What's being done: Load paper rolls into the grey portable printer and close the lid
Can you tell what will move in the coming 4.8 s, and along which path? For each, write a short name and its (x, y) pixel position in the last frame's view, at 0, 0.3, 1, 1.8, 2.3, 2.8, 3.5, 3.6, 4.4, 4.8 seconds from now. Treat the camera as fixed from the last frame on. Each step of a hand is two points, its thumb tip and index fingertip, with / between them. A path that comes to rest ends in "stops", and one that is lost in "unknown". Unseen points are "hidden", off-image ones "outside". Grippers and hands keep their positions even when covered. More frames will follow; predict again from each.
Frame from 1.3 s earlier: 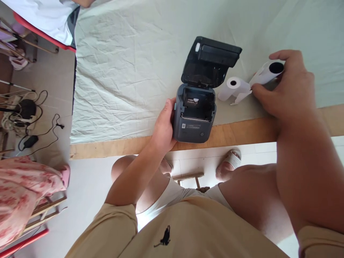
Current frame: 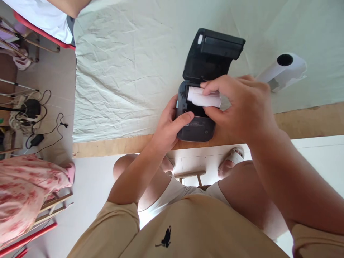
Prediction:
white paper roll with narrow core: (203, 96) (197, 108) hidden hidden (197, 114) (204, 111) (248, 77) (244, 80) (235, 82) (235, 82)
left hand: (196, 103)/(191, 98) (189, 98)/(192, 99) (197, 109)/(189, 96) (173, 88)/(188, 97) (174, 89)/(184, 104) (189, 95)/(194, 112) (179, 94)/(186, 106) (178, 94)/(186, 105) (179, 93)/(184, 106) (181, 93)/(186, 105)
right hand: (211, 102)/(202, 99) (200, 116)/(201, 122) (204, 108)/(203, 82) (205, 108)/(205, 81) (214, 106)/(219, 84) (207, 110)/(206, 110) (223, 89)/(236, 74) (224, 93)/(231, 74) (257, 87)/(260, 65) (259, 88)/(264, 61)

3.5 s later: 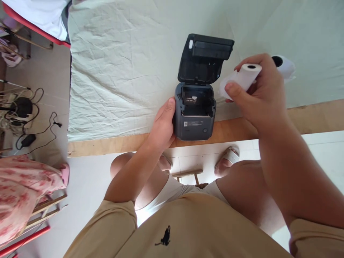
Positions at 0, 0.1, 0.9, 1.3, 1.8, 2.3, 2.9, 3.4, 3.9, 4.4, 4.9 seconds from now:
white paper roll with narrow core: (241, 77) (237, 80) (229, 82) stops
white paper roll with wide black core: (281, 65) (281, 65) (262, 70) (263, 72) (266, 74) (240, 87) (195, 110) (195, 111) hidden hidden hidden
left hand: (176, 93)/(183, 105) (175, 94)/(183, 104) (176, 92)/(181, 105) (178, 92)/(183, 104) (177, 93)/(182, 105) (175, 90)/(186, 103) (185, 99)/(189, 104) (198, 122)/(187, 104) (192, 108)/(190, 99) (177, 94)/(188, 98) (167, 87)/(184, 102)
right hand: (218, 88)/(231, 74) (219, 93)/(226, 75) (251, 87)/(253, 66) (252, 88)/(257, 63) (253, 89)/(261, 56) unknown

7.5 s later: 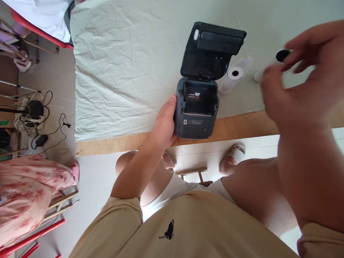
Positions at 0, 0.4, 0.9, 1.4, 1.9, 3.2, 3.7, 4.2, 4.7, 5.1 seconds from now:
white paper roll with narrow core: (232, 77) (230, 80) (231, 86) (230, 84) (250, 74) (197, 107) (196, 115) hidden hidden hidden
left hand: (175, 88)/(187, 101) (174, 89)/(185, 101) (173, 88)/(186, 100) (172, 87)/(186, 101) (186, 89)/(193, 98) (199, 111)/(189, 96) (199, 122)/(186, 94) (191, 97)/(190, 96) (173, 85)/(196, 92) (173, 84)/(189, 94)
right hand: (259, 78)/(271, 52) (221, 91)/(224, 69) (219, 99)/(222, 79) (219, 99)/(218, 74) (223, 97)/(246, 50) (218, 88)/(225, 42) (205, 111)/(203, 93) (200, 108)/(195, 82) (199, 106)/(197, 80) (203, 105)/(201, 72)

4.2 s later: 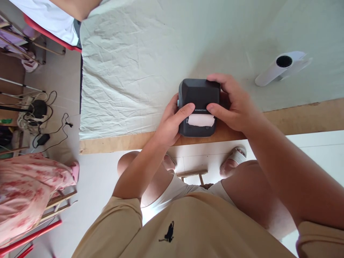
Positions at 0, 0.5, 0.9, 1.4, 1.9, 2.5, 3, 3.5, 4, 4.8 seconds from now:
white paper roll with narrow core: hidden hidden hidden hidden (202, 105) (227, 89) (226, 84) (231, 87) stops
left hand: (195, 98)/(194, 97) (178, 86)/(200, 93) (178, 85)/(193, 94) (164, 84)/(191, 99) (186, 89)/(195, 97) (188, 93)/(195, 100) (185, 90)/(194, 99) (186, 90)/(194, 100) (185, 91)/(193, 101) (186, 93)/(192, 101)
right hand: (203, 109)/(199, 84) (203, 106)/(201, 81) (206, 106)/(204, 74) (205, 117)/(203, 75) (227, 61)/(225, 65) (223, 93)/(214, 74) (218, 99)/(226, 76) unknown

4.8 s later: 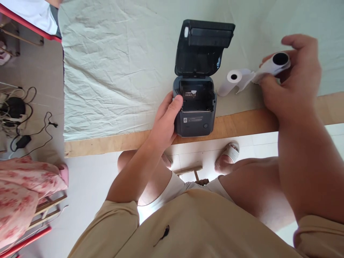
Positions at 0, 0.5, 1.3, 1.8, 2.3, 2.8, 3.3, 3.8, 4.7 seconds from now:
white paper roll with wide black core: (272, 67) (260, 67) (195, 107) (195, 105) (196, 115) (195, 104) stops
left hand: (181, 90)/(187, 99) (176, 86)/(190, 94) (198, 108)/(188, 95) (199, 112)/(181, 85) (194, 106)/(178, 83) (192, 105)/(178, 81) (202, 105)/(180, 84) (192, 108)/(179, 83) (198, 110)/(184, 86)
right hand: (254, 85)/(268, 47) (228, 85)/(244, 51) (224, 86)/(223, 66) (216, 85)/(213, 67) (195, 104)/(195, 81) (202, 91)/(200, 73) (207, 86)/(204, 71) (196, 108)/(198, 114) (210, 106)/(212, 105)

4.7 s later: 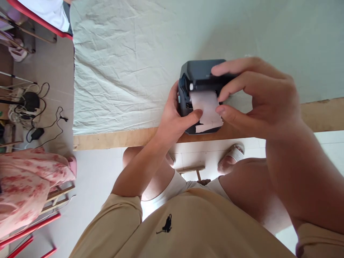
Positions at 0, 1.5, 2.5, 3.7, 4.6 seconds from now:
white paper roll with narrow core: (242, 75) (242, 75) (242, 75) (241, 85) (245, 84)
white paper roll with wide black core: (204, 100) (205, 95) (339, 43) (292, 61) (292, 61)
left hand: (205, 108)/(192, 84) (170, 78)/(194, 93) (176, 81)/(193, 93) (176, 84)/(187, 95) (175, 83)/(186, 93)
right hand: (218, 104)/(221, 103) (247, 70)/(266, 92) (300, 54)/(302, 36) (230, 99)/(231, 74) (232, 93)/(234, 68)

